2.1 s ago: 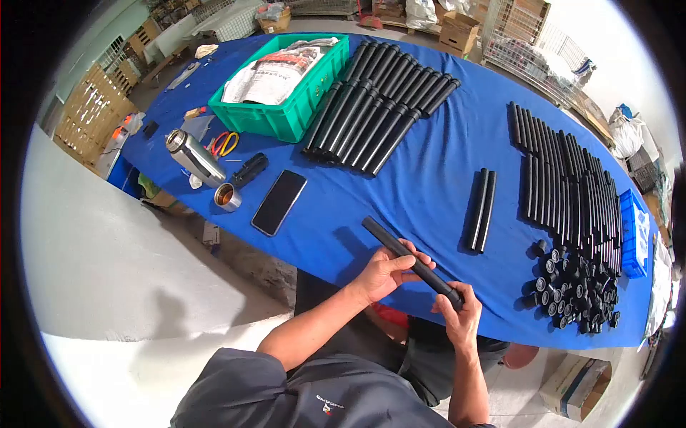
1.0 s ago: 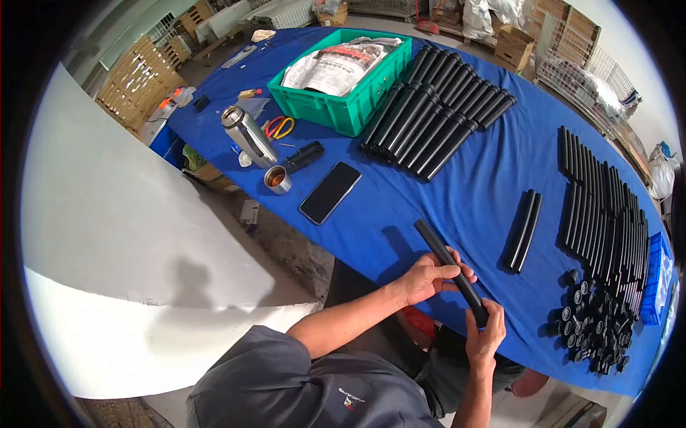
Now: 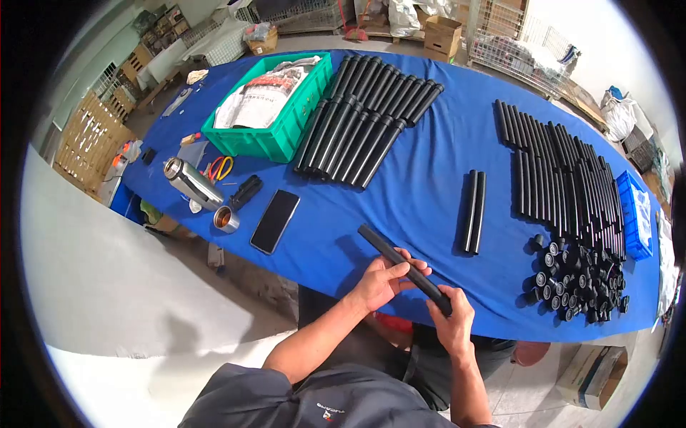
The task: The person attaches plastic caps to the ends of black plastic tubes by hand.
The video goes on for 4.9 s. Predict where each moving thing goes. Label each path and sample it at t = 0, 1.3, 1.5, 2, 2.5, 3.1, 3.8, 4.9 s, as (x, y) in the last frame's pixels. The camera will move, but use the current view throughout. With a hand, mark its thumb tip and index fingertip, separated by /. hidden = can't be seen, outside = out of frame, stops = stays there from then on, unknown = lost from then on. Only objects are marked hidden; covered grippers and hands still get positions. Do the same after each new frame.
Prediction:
black plastic tube with cap: (405, 269) (409, 270) (409, 271) (435, 274) (373, 274) (377, 284) (363, 136) hidden
left hand: (406, 264)/(407, 256) (406, 268)/(409, 260) (408, 269)/(409, 260) (364, 251)/(390, 254) (348, 293)/(347, 277) (368, 296)/(367, 285) (362, 152)/(351, 143) (450, 204)/(451, 182)
right hand: (432, 298)/(443, 285) (431, 306)/(436, 293) (434, 299)/(444, 285) (472, 280)/(470, 266) (402, 276)/(394, 264) (408, 273)/(404, 264) (410, 251)/(400, 228) (405, 299)/(404, 300)

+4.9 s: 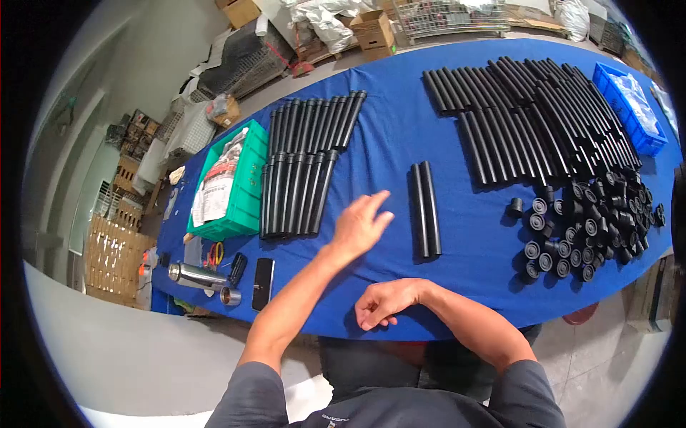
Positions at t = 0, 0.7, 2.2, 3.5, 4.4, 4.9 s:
black plastic tube: (420, 211) (406, 212) (337, 309) (346, 353) (350, 340) (350, 369)
left hand: (389, 217)/(383, 194) (403, 213)/(391, 183) (353, 321)/(354, 302) (342, 369)/(352, 351) (348, 353)/(338, 332) (345, 381)/(344, 356)
right hand: (363, 327)/(368, 327) (370, 337)/(377, 334) (405, 295)/(402, 280) (395, 296)/(397, 271) (359, 359)/(360, 340) (350, 381)/(344, 363)

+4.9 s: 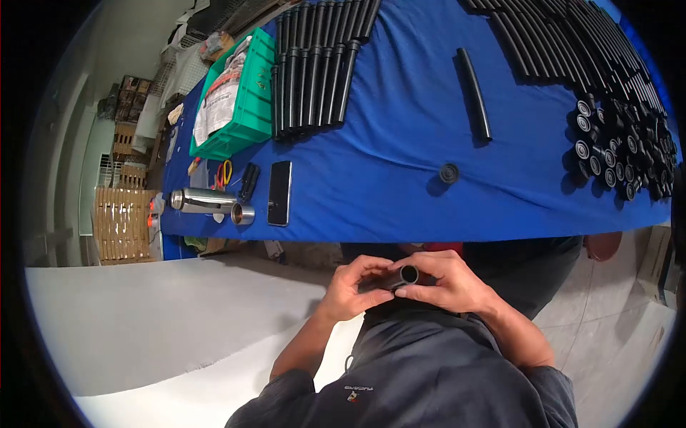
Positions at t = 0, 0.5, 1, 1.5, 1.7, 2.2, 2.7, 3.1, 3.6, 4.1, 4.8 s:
black plastic tube: (396, 279) (378, 255) (391, 226) (389, 219) (385, 220) (384, 215) (419, 154) (405, 167) stops
round black plastic cap: (449, 172) (449, 172) (445, 204) (450, 199) (448, 201) (449, 201) (483, 189) (468, 194) stops
left hand: (391, 296)/(388, 262) (375, 272)/(379, 248) (405, 235)/(402, 208) (411, 223)/(411, 198) (411, 226)/(411, 200) (412, 222)/(414, 197) (403, 157)/(410, 147) (402, 161)/(407, 157) stops
right hand: (401, 294)/(393, 269) (442, 195)/(452, 161) (449, 208)/(437, 194) (448, 207)/(441, 187) (444, 213)/(439, 193) (444, 212)/(440, 190) (463, 191)/(467, 176) (451, 200)/(458, 180) (444, 203)/(456, 181) (447, 195)/(456, 176) (446, 203)/(455, 176)

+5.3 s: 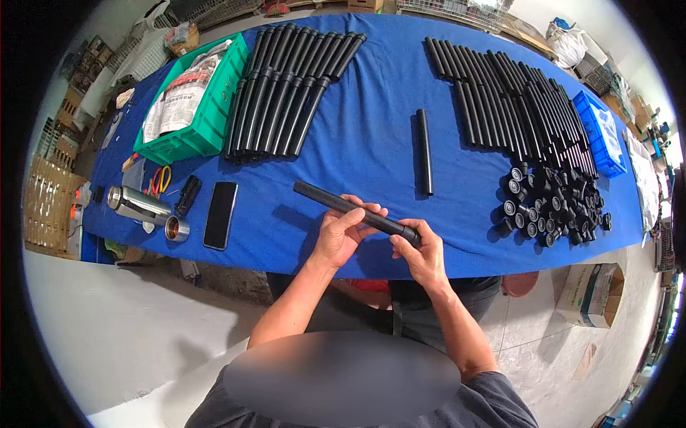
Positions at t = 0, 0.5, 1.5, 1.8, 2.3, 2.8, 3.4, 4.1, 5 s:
black plastic tube: (356, 211) (358, 212) (354, 211) (359, 212) (379, 223) (379, 237) (316, 44) (311, 49) hidden
round black plastic cap: (413, 236) (412, 244) (409, 241) (414, 243) (440, 243) (383, 105) (332, 18) (324, 27) hidden
left hand: (359, 211)/(360, 201) (363, 213)/(364, 204) (362, 213)/(361, 204) (365, 215)/(366, 204) (320, 206)/(340, 199) (369, 261)/(370, 249) (318, 49)/(307, 45) (311, 54)/(305, 45) (453, 72)/(454, 72)
right hand: (393, 237)/(398, 224) (394, 244)/(404, 225) (391, 243)/(400, 227) (395, 243)/(401, 226) (419, 247)/(418, 231) (415, 196)/(409, 197) (442, 134)/(442, 135) stops

